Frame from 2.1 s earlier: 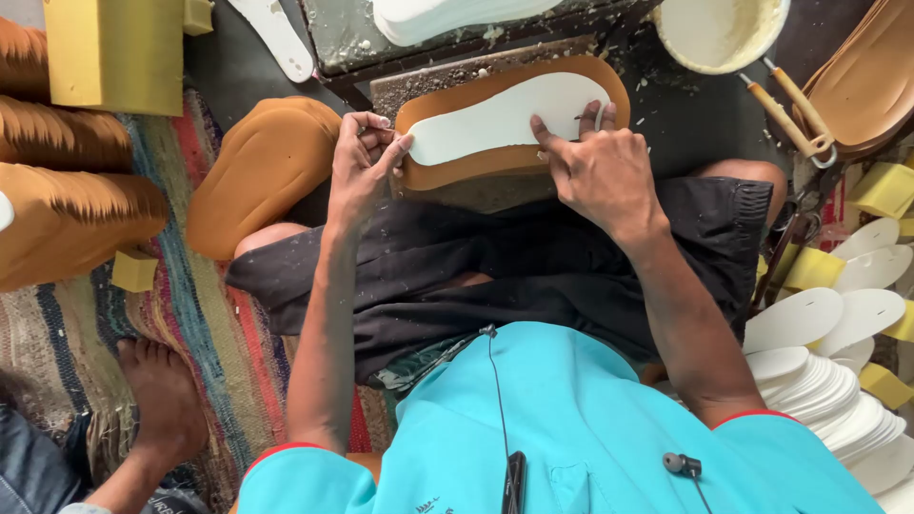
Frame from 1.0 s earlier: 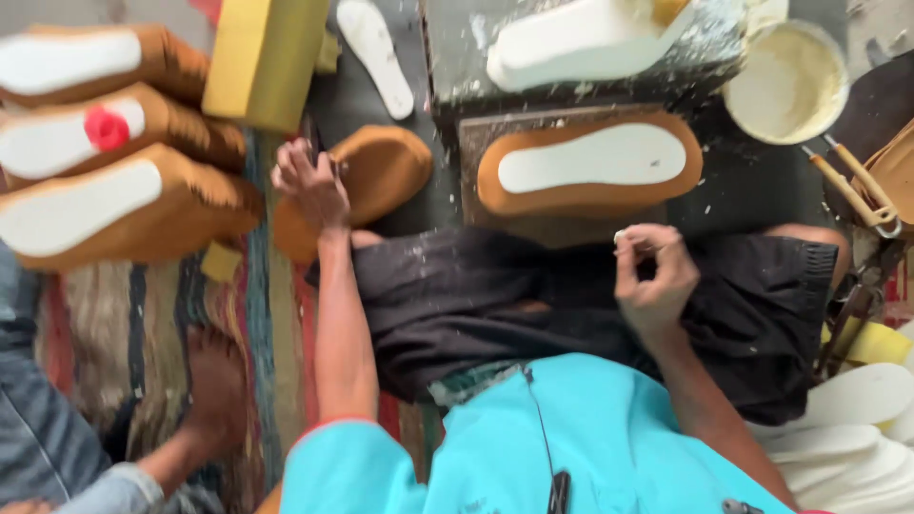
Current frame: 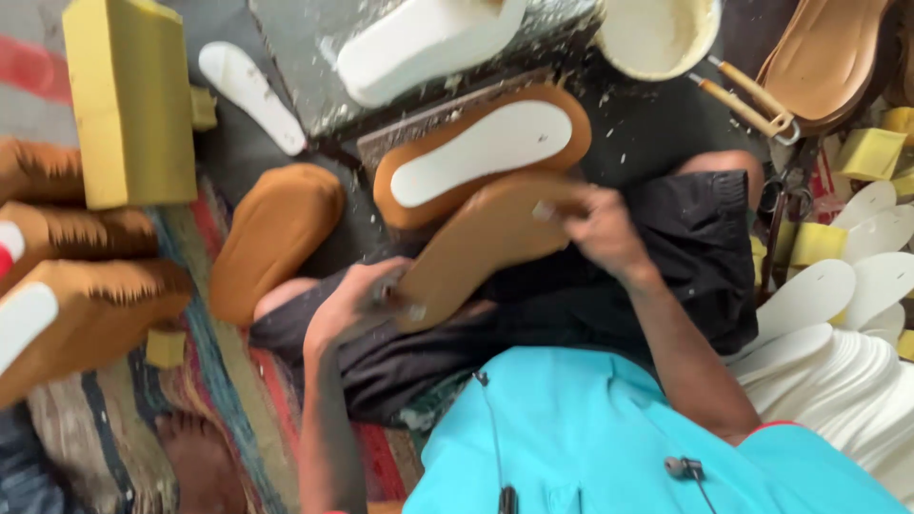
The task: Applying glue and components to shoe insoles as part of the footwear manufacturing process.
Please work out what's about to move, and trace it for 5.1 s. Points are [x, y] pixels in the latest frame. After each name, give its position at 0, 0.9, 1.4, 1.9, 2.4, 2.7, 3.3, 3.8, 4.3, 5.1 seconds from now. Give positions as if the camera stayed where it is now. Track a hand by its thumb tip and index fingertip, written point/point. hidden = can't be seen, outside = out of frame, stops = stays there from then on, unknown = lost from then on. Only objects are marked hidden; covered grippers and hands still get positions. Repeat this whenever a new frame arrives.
glue-stained yellow sponge: [474, 11] [474, 11] outside outside outside outside outside [459, 13] outside outside
tan insole cover: [486, 243] [472, 140] stops
white foam insole: [428, 40] [428, 40] [428, 40] [428, 40] [428, 40] [428, 40] [428, 40] [428, 40] [387, 17] [490, 119]
left hand: [412, 307]/[419, 273] [374, 109]/[347, 79] [374, 90]/[354, 44] [369, 88]/[352, 47] [353, 72]/[368, 51] [368, 95]/[369, 77] outside [380, 83]/[384, 57] [271, 98]/[263, 83] [403, 164]/[358, 131]
right hand: [540, 217]/[534, 196] [535, 24]/[563, 4] outside outside outside outside [414, 115]/[407, 69] [465, 68]/[441, 13] outside [568, 98]/[586, 70]

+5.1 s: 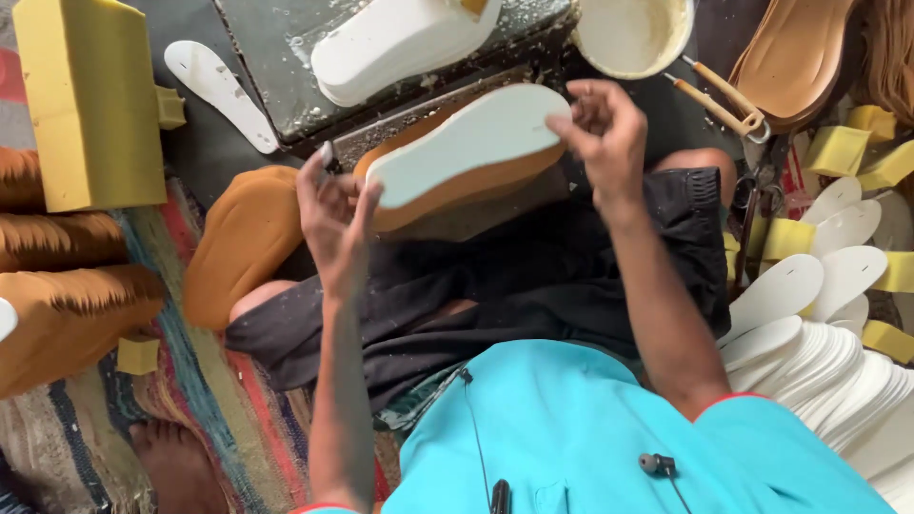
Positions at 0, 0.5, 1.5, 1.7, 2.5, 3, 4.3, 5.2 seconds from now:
glue-stained yellow sponge: [473, 6] [473, 6] [473, 6] [473, 6] [473, 6] [473, 6] outside outside
tan insole cover: [249, 240] [249, 240] [249, 240] [249, 240] [411, 279] [475, 153] [476, 114] [476, 114]
white foam insole: [468, 140] [457, 153] [464, 161] [457, 160] [457, 160] hidden hidden hidden
left hand: [376, 185]/[329, 149] [370, 188]/[334, 163] [388, 205]/[405, 155] [295, 222]/[278, 209] [371, 289]/[380, 268] [368, 185]/[359, 161] [359, 93]/[333, 55] [331, 91]/[344, 60]
right hand: [550, 120]/[570, 91] [533, 131]/[557, 106] [518, 194]/[477, 154] [588, 152]/[574, 132] [435, 283]/[431, 241] [545, 117]/[553, 103] [621, 12]/outside outside

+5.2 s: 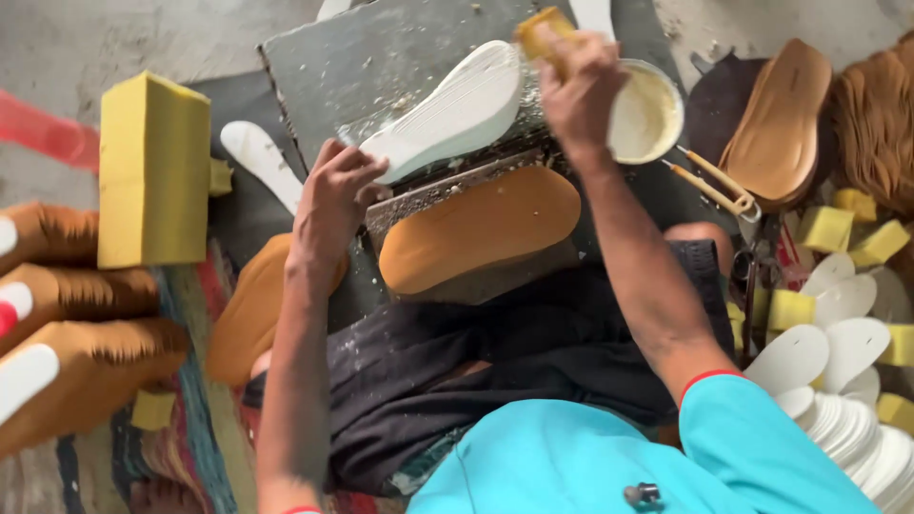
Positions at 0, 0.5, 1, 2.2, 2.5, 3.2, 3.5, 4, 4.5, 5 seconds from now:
glue-stained yellow sponge: [546, 37] [526, 54] [419, 206] [502, 95] [506, 88] stops
white foam insole: [446, 111] [446, 111] [446, 111] [386, 226] [423, 272] [484, 232] [489, 228] [495, 230] [500, 207] [500, 207]
left hand: [373, 184]/[386, 161] [396, 113]/[393, 112] [500, 56]/[509, 24] [294, 302]/[286, 284] [330, 328]/[321, 312] [404, 262]/[370, 240] [412, 260]/[381, 239] [415, 263]/[386, 243] [300, 272]/[291, 266] [268, 285]/[271, 263]
right hand: [551, 60]/[555, 44] [526, 87]/[530, 59] [438, 240]/[414, 203] [488, 187]/[489, 126] [511, 232]/[508, 204] [557, 216]/[583, 189] [557, 221]/[558, 213] [551, 258]/[513, 227] [653, 222]/[646, 201] [629, 252]/[636, 251]

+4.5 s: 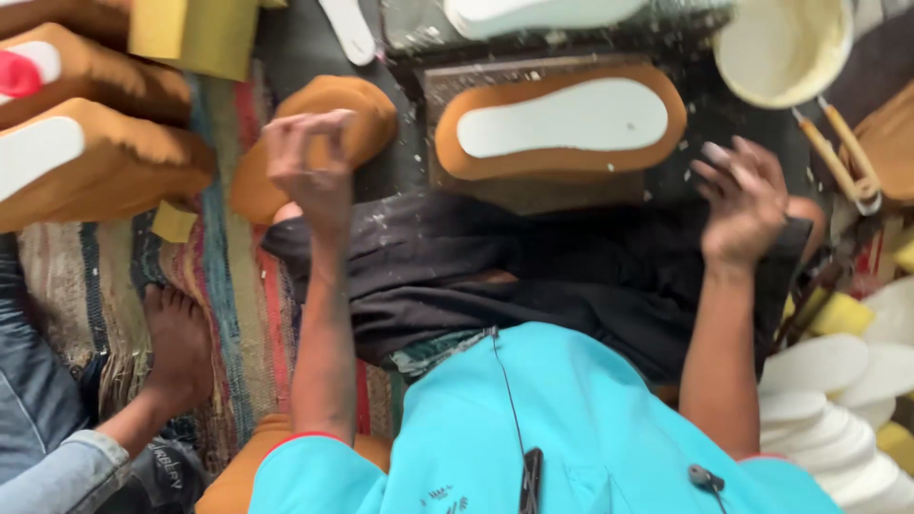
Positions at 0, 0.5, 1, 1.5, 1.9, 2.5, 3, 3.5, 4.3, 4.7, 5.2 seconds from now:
glue-stained yellow sponge: outside outside outside outside outside outside [769, 29] [823, 11] outside outside [568, 52]
tan insole cover: [314, 143] [303, 129] [521, 242] [605, 111] [622, 110] stops
left hand: [343, 122]/[336, 111] [301, 136]/[309, 110] [438, 282]/[459, 247] [455, 124]/[451, 107] [456, 88]/[444, 66] [497, 34]/outside [562, 39]/outside [593, 39]/outside [474, 28]/[497, 21] outside outside
right hand: [742, 169]/[741, 144] [702, 196]/[710, 197] [596, 238]/[593, 227] [660, 124]/[674, 123] [697, 112]/[733, 109] [825, 9]/outside [761, 58]/[783, 31] [809, 30]/[846, 3] outside outside [564, 103]/[573, 45]

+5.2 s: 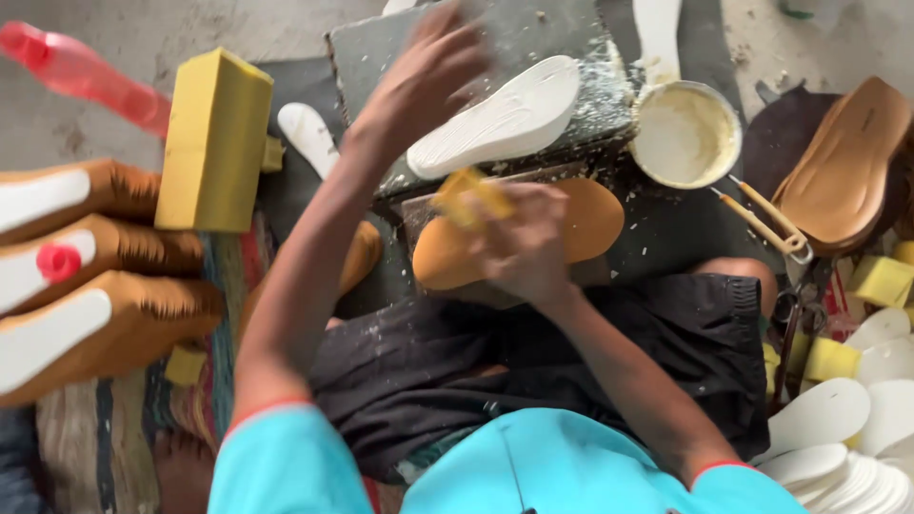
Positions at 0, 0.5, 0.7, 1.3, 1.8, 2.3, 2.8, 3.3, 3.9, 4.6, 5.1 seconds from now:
glue-stained yellow sponge: [471, 198] [596, 94] [548, 72] [538, 99] stops
white foam insole: [500, 117] [500, 117] [500, 117] [432, 244] [507, 272] [510, 243] [508, 245] [502, 248] [522, 235] stops
left hand: [468, 105]/[482, 65] [411, 195]/[419, 173] [407, 203]/[416, 179] [318, 274]/[307, 259] [411, 300]/[381, 266] [422, 265]/[394, 234] [427, 265]/[401, 241] [425, 272]/[396, 245] [404, 285]/[398, 250] [359, 267]/[362, 261] [493, 306]/[515, 222]
right hand: [479, 234]/[473, 194] [582, 128]/[576, 95] [573, 96]/[556, 72] [536, 190]/[538, 137] [578, 269]/[593, 248] [578, 230]/[609, 205] [573, 235]/[601, 221] [560, 271]/[520, 242] [554, 288]/[535, 267] [570, 322]/[572, 325] [541, 254]/[553, 183]

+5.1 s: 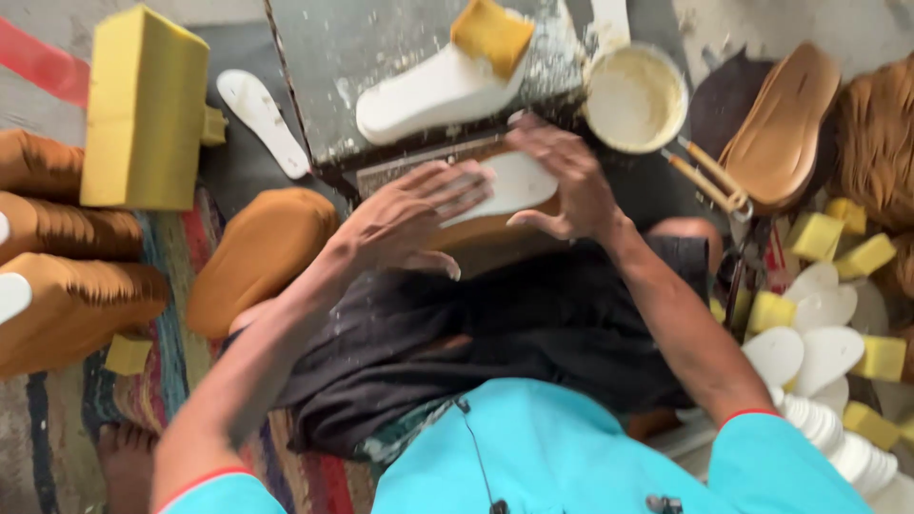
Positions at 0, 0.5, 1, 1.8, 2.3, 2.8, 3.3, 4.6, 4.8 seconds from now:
stack of layered tan and white insoles: [486, 214] [486, 214] [486, 214] [486, 214] [486, 214] [486, 214] [488, 197] [474, 188] [464, 184]
tan insole cover: [480, 231] [480, 231] [480, 231] [480, 231] [480, 231] [480, 231] [491, 218] [477, 210] [469, 214]
white foam insole: [500, 186] [500, 186] [500, 186] [500, 186] [500, 186] [500, 186] [491, 185] [473, 177] [462, 175]
left hand: [463, 265]/[482, 173] [450, 268]/[495, 184] [449, 247]/[492, 177] [451, 267]/[487, 194] [458, 267]/[495, 198] [387, 223]/[393, 218] [384, 209]/[401, 212] [379, 200]/[396, 205] [346, 211]/[366, 204]
right hand: [510, 207]/[520, 130] [497, 207]/[495, 144] [502, 193]/[501, 139] [498, 193]/[507, 139] [507, 205]/[517, 150] [595, 200]/[578, 199] [576, 184]/[560, 189] [555, 184]/[549, 176] [566, 170]/[559, 168]

